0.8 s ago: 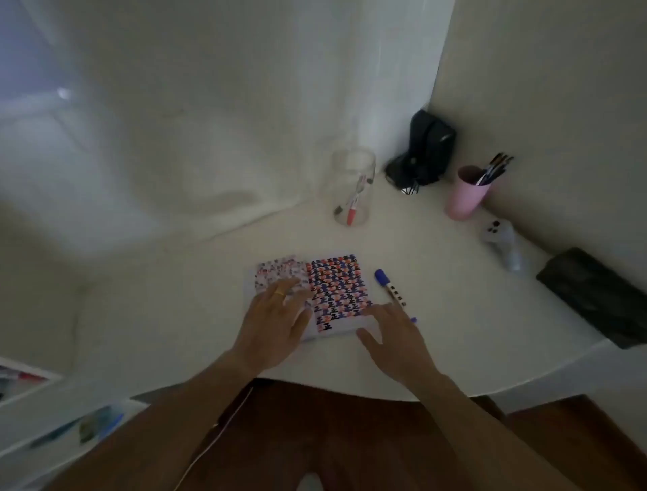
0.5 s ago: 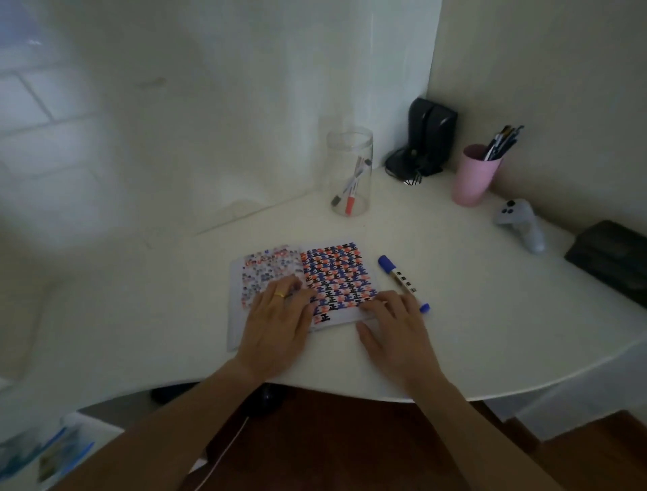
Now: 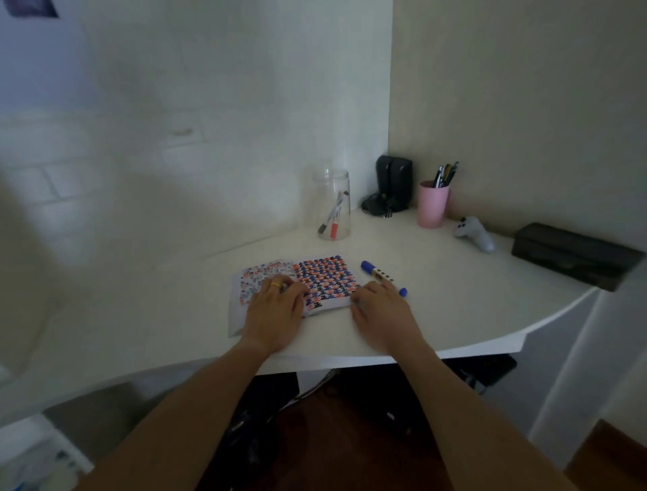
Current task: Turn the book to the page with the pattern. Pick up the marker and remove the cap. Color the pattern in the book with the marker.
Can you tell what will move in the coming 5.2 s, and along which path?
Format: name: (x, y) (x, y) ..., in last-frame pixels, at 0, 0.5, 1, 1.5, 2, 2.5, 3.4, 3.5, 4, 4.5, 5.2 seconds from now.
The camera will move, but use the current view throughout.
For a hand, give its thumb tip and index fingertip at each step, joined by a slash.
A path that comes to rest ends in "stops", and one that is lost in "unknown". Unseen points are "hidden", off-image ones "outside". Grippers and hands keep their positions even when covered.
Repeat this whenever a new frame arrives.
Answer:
white marker with blue end: (385, 278) (379, 272) (343, 254) (344, 245) (343, 245) (344, 248) (364, 275) (365, 278) stops
blue marker cap: (368, 267) (367, 266) (325, 242) (320, 254) hidden hidden (318, 288) stops
left hand: (299, 293)/(302, 294) (299, 294)/(303, 294) (303, 266)/(304, 262) (309, 252)/(313, 245) (312, 246)/(310, 269) (316, 249)/(309, 262) (312, 285)/(314, 280) stops
right hand: (355, 303)/(356, 305) (370, 276)/(374, 263) (334, 255)/(334, 246) (327, 243)/(325, 244) (325, 240)/(319, 254) (325, 239)/(320, 254) (331, 282)/(329, 281) (331, 287)/(330, 285) (329, 289)/(330, 288) (333, 289)/(331, 288) (328, 289)/(327, 289)

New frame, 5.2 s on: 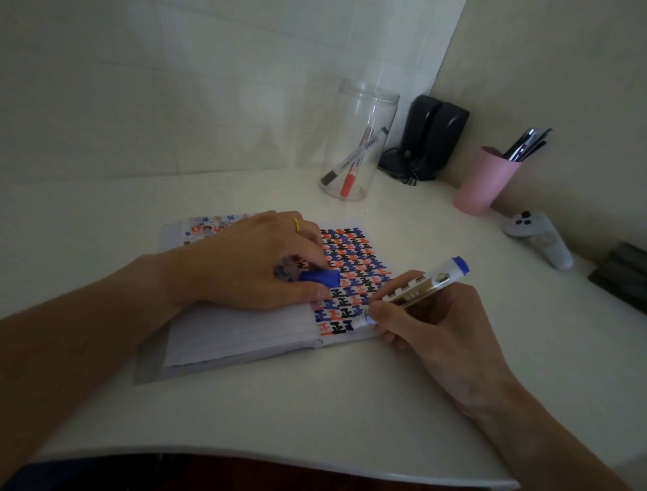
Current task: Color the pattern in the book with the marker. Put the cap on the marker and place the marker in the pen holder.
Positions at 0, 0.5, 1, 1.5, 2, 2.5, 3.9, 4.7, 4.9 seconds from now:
white marker with blue end: (414, 291) (429, 276) (399, 208) (391, 196) (364, 203) (362, 201) (363, 107) (356, 152) (356, 152)
blue marker cap: (321, 277) (322, 278) (320, 279) (298, 213) (312, 219) (321, 219) (348, 138) (361, 182) (361, 182)
left hand: (335, 288)/(335, 272) (336, 288)/(334, 271) (339, 280)/(329, 274) (305, 210)/(303, 208) (319, 218)/(322, 204) (335, 213)/(325, 210) (301, 189)/(297, 178) (303, 200)/(299, 191) (305, 206)/(304, 197)
right hand: (368, 305)/(370, 305) (386, 287)/(386, 294) (368, 215)/(376, 222) (384, 197)/(370, 193) (358, 203)/(346, 199) (374, 189)/(387, 163) (376, 76)/(385, 68) (385, 82)/(383, 89) (379, 127)/(382, 116)

